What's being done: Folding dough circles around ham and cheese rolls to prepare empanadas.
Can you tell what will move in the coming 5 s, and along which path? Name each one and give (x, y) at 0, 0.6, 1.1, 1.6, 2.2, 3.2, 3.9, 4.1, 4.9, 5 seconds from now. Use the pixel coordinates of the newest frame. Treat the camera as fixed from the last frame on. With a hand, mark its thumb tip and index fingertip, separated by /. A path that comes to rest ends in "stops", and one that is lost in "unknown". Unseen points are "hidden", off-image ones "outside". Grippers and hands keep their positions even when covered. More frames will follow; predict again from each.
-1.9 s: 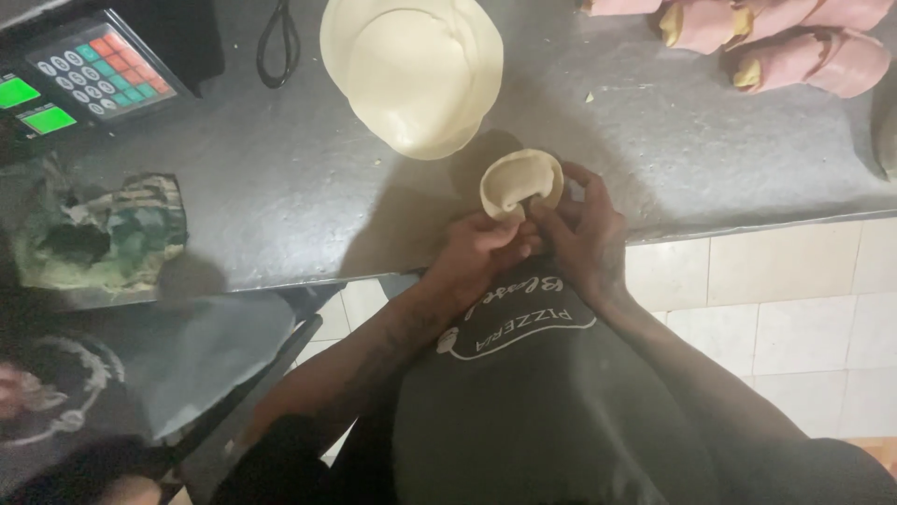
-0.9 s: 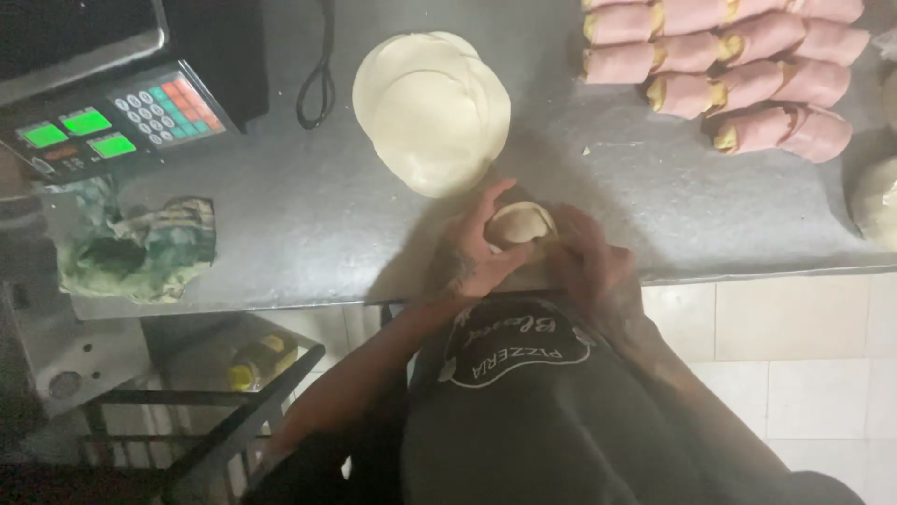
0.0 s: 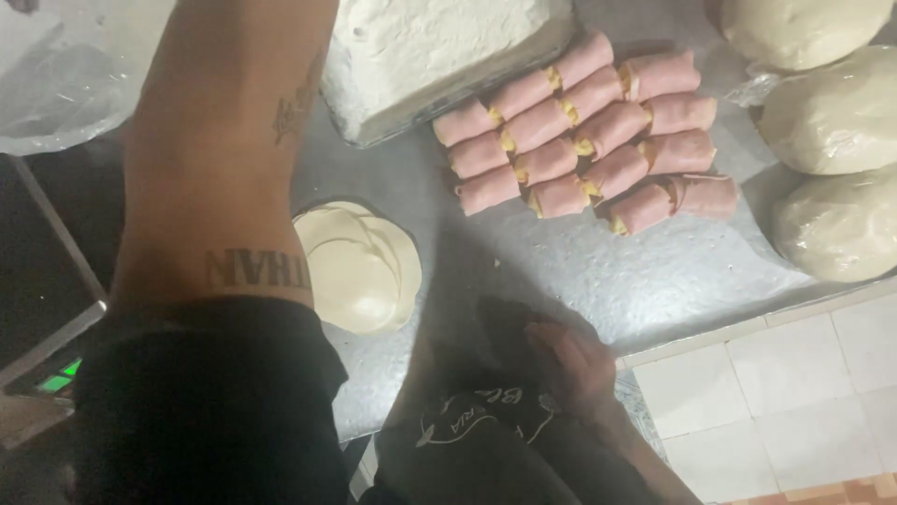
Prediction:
dough circle: (350, 285) (350, 285) (346, 280) (523, 356) (414, 361) (426, 421) (426, 419) (422, 376) (433, 425) (428, 439)
right hand: (534, 338)/(537, 329) (528, 343)/(528, 339) (493, 358)/(496, 349) (477, 429)/(502, 380) (411, 407)/(399, 393) (408, 447)/(411, 427) (407, 434)/(406, 422) (410, 423)/(410, 388) (396, 495)/(406, 425) (401, 488)/(409, 439)

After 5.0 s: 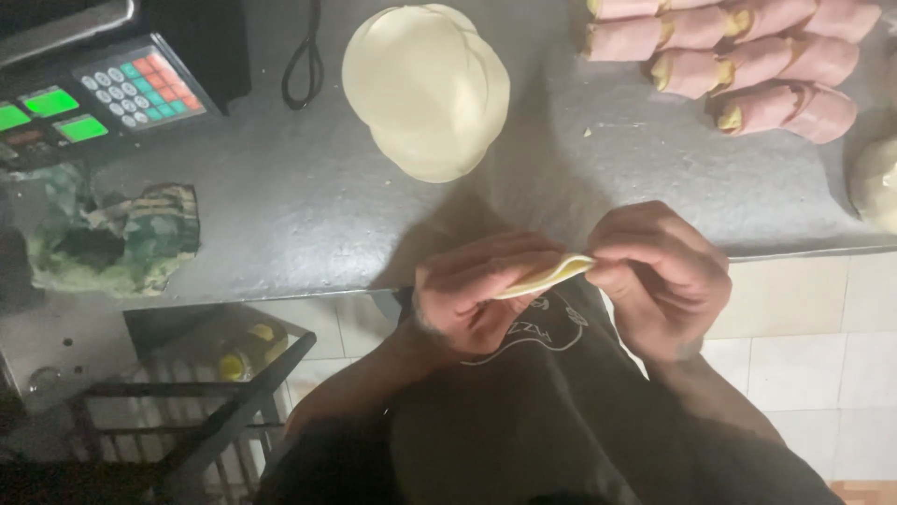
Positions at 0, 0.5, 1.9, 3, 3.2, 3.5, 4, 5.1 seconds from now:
dough circle: (549, 275) (536, 270) (515, 199) (673, 214) (703, 208) (702, 203) (669, 213) (663, 217)
ham and cheese roll: (621, 39) (621, 39) (621, 39) (621, 39) outside (612, 64) (501, 171) (683, 217)
left hand: (541, 278)/(555, 254) (528, 269)/(545, 245) (497, 239)/(505, 249) (656, 112)/(676, 61) (644, 45)/(673, 1) (613, 54)/(634, 25) (550, 180)/(531, 200) (660, 241)/(683, 230)
right hand: (586, 276)/(596, 232) (555, 264)/(561, 237) (509, 262)/(527, 203) (710, 191)/(676, 169) (739, 191)/(715, 164) (737, 186)/(713, 163) (706, 199)/(678, 176) (713, 208)/(657, 190)

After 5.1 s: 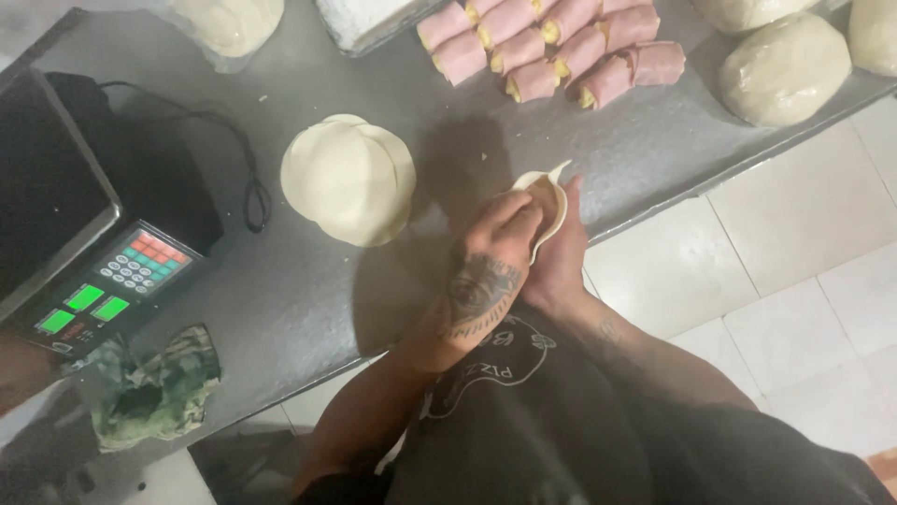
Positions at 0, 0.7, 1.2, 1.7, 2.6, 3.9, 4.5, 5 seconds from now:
dough circle: (542, 208) (514, 236) (505, 214) (427, 249) (403, 288) (416, 291) (398, 289) (409, 281)
ham and cheese roll: (542, 202) (519, 233) (508, 214) (437, 246) (412, 284) (423, 290) (406, 289) (419, 284)
left hand: (533, 227)/(540, 212) (525, 235)/(493, 189) (533, 269)/(466, 189) (452, 258)/(419, 235) (423, 295)/(410, 271) (442, 311)/(420, 279) (439, 291)/(361, 251) (433, 305)/(389, 302)
right hand: (580, 186)/(526, 189) (546, 190)/(496, 209) (576, 172)/(505, 171) (516, 239)/(467, 163) (442, 263)/(440, 239) (452, 274)/(449, 255) (439, 273)/(435, 246) (442, 265)/(443, 247)

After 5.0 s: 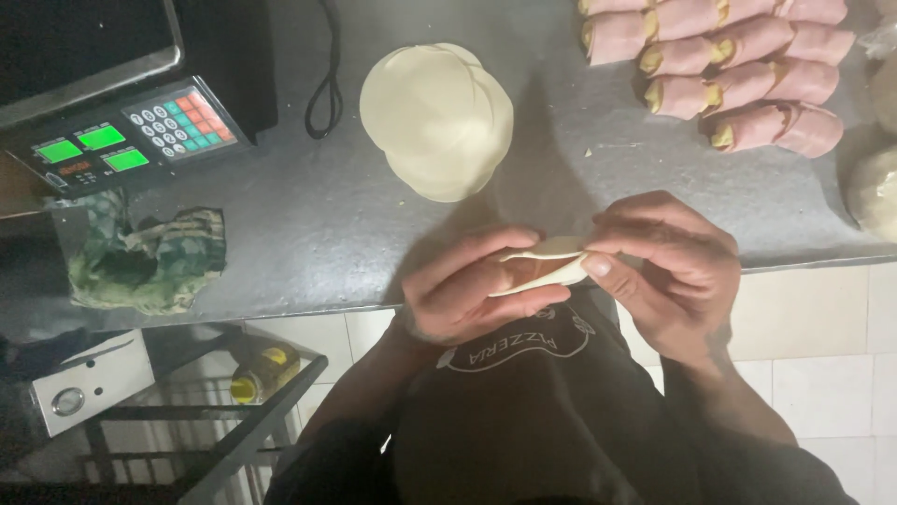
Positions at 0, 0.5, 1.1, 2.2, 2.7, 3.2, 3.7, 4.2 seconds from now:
dough circle: (541, 267) (539, 263) (533, 252) (560, 278) (557, 275) (558, 276) (552, 263) (547, 259)
left hand: (561, 301)/(512, 283) (559, 288)/(530, 274) (548, 272)/(507, 251) (522, 314)/(516, 260) (525, 296)/(528, 250) (540, 303)/(530, 276) (524, 267)/(528, 249) (515, 252)/(514, 227)
right hand: (588, 262)/(594, 242) (566, 263)/(572, 246) (567, 261)/(568, 223) (554, 300)/(563, 240) (548, 287)/(557, 239) (541, 294)/(549, 242) (531, 284)/(537, 236) (530, 279)/(530, 233)

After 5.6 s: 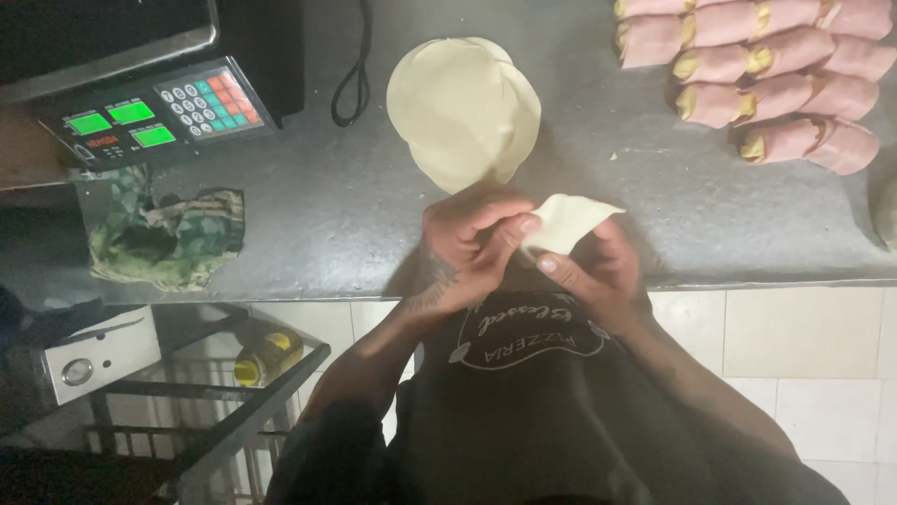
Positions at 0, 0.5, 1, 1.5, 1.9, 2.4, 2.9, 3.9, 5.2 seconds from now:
dough circle: (565, 224) (547, 216) (518, 250) (527, 239) (548, 222) (562, 215) (573, 206) (525, 221) (528, 236)
left hand: (533, 220)/(536, 196) (528, 199)/(534, 188) (527, 219)/(531, 214) (525, 215)/(522, 179) (514, 211)/(511, 195) (499, 219)/(504, 211) (519, 250)/(527, 231) (506, 247)/(519, 247) (536, 257)/(493, 195)
right hand: (547, 255)/(554, 209) (529, 252)/(534, 207) (507, 271)/(523, 254) (513, 265)/(512, 234) (532, 256)/(534, 205) (531, 246)/(540, 202) (541, 233)/(553, 192) (546, 244)/(552, 234) (548, 242)/(546, 226)

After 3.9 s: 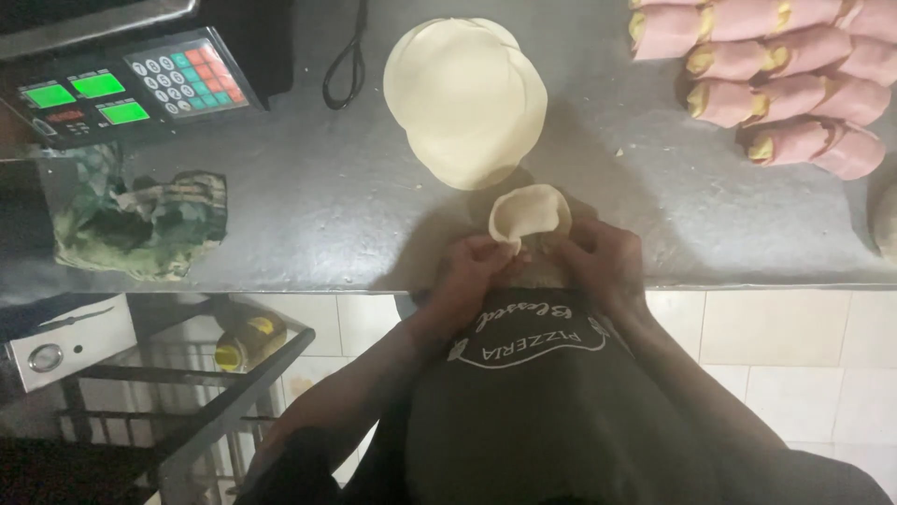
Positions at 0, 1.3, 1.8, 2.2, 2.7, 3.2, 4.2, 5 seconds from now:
dough circle: (530, 216) (535, 232) (572, 252) (568, 257) (571, 244) (586, 244) (574, 253) (601, 233)
left hand: (509, 242)/(521, 242) (544, 255)/(504, 190) (557, 294)/(558, 228) (552, 251)/(556, 217) (533, 249)/(520, 198) (536, 245)/(539, 211) (556, 263)/(570, 245) (549, 243)/(549, 224)
right hand: (550, 240)/(556, 230) (553, 238)/(551, 222) (564, 285)/(573, 211) (553, 283)/(561, 203) (567, 273)/(587, 186) (583, 273)/(598, 182) (558, 285)/(583, 196) (601, 256)/(607, 176)

